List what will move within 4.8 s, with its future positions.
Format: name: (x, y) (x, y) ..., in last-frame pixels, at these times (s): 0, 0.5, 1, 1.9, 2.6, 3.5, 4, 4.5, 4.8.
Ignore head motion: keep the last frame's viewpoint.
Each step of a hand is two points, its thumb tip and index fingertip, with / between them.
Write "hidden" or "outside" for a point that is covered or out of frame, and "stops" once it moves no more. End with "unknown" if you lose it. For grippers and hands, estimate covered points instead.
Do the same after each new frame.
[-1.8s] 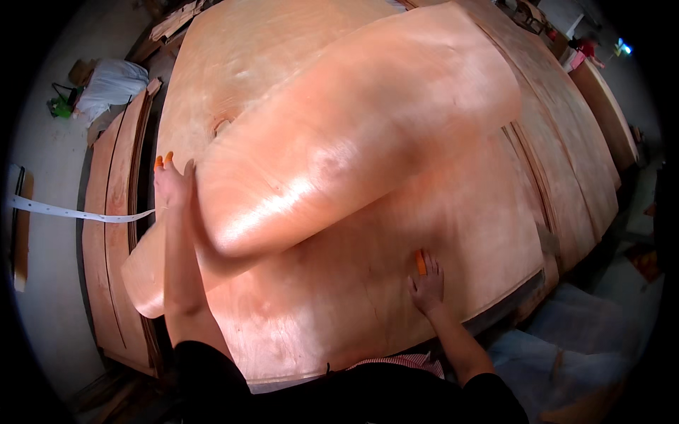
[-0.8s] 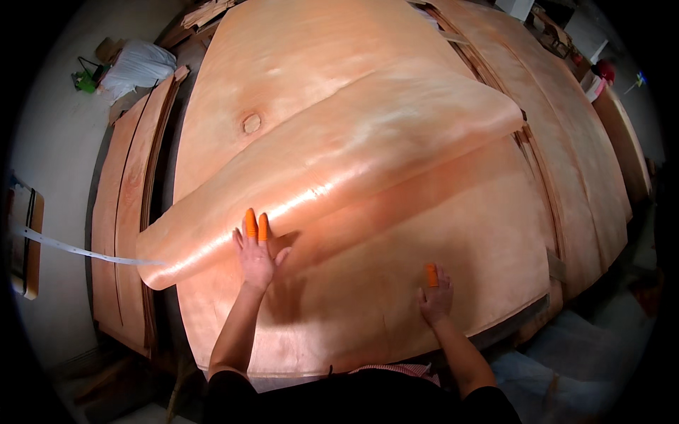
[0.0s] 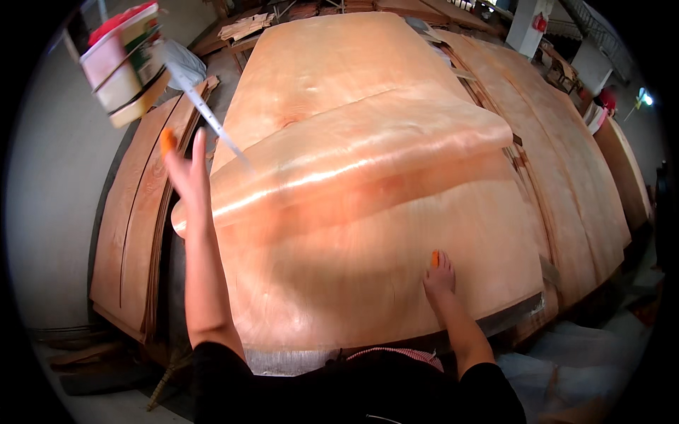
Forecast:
white perforated tape strip: (210, 117) (195, 131) (231, 187) (397, 320) (404, 293) (405, 290) (426, 304) (405, 324) (402, 323)
left hand: (201, 137)/(179, 129) (193, 117)/(203, 112) (187, 158)/(190, 156) (375, 323)/(378, 309) (393, 320)/(388, 293) (403, 317)/(395, 291) (388, 317)/(382, 297) (384, 350)/(383, 330) (386, 351)/(389, 331)
right hand: (427, 272)/(439, 254) (422, 308)/(432, 290) (406, 313)/(408, 299) (409, 319)/(407, 322) (403, 290)/(405, 290) (412, 284)/(413, 285) (431, 301)/(432, 302) (410, 322)/(408, 326) (406, 322)/(407, 325)

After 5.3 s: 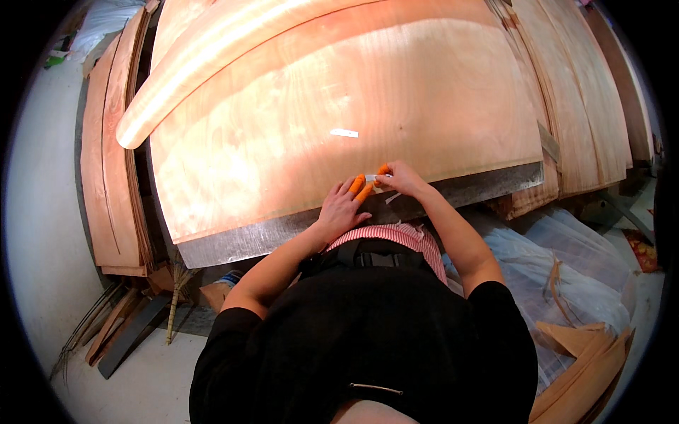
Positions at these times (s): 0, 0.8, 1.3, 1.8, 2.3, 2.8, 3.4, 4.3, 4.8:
white perforated tape strip: (375, 178) (373, 179) (377, 178) (348, 167) (276, 202) (276, 180) (276, 155) (207, 162) (222, 136)
left hand: (369, 215)/(367, 186) (369, 214)/(363, 187) (372, 216)/(366, 181) (332, 198)/(324, 184) (291, 222)/(259, 204) (303, 226)/(273, 205) (289, 178)/(264, 160) (210, 180)/(195, 172) (212, 172)/(208, 162)
right hand: (376, 178)/(379, 178) (378, 180)/(381, 179) (389, 178)/(388, 173) (355, 166)/(358, 172) (283, 198)/(289, 200) (288, 170)/(292, 170) (278, 156)/(284, 157) (210, 161)/(214, 163) (222, 134)/(226, 131)

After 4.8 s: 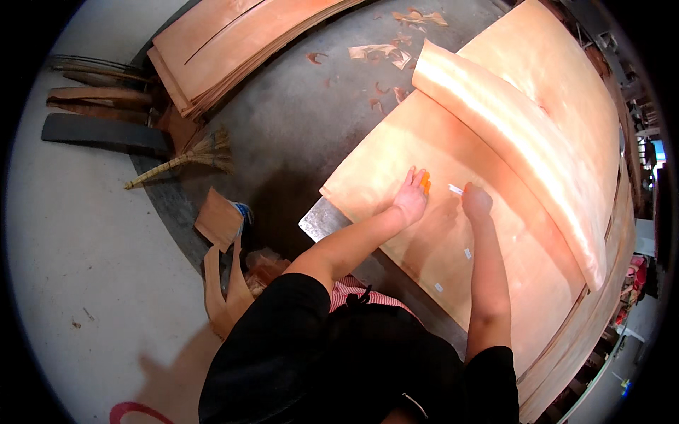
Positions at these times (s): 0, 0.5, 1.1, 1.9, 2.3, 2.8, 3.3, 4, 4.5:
white perforated tape strip: (456, 190) (396, 232) (459, 298) (500, 345) (505, 358) (504, 356) (503, 357) (524, 332) (527, 336)
left hand: (422, 197)/(424, 182) (365, 230)/(363, 199) (374, 252)/(380, 222) (442, 282)/(449, 270) (484, 331)/(497, 320) (495, 363)/(506, 355) (487, 366)/(497, 357) (498, 361)/(506, 356) (495, 346)/(504, 341)
right hand: (461, 192)/(462, 193) (404, 240)/(399, 242) (406, 212)/(406, 213) (498, 348)/(495, 347) (505, 362)/(503, 362) (504, 361)/(502, 362) (504, 361)/(503, 361) (523, 335)/(523, 338) (516, 342)/(520, 339)

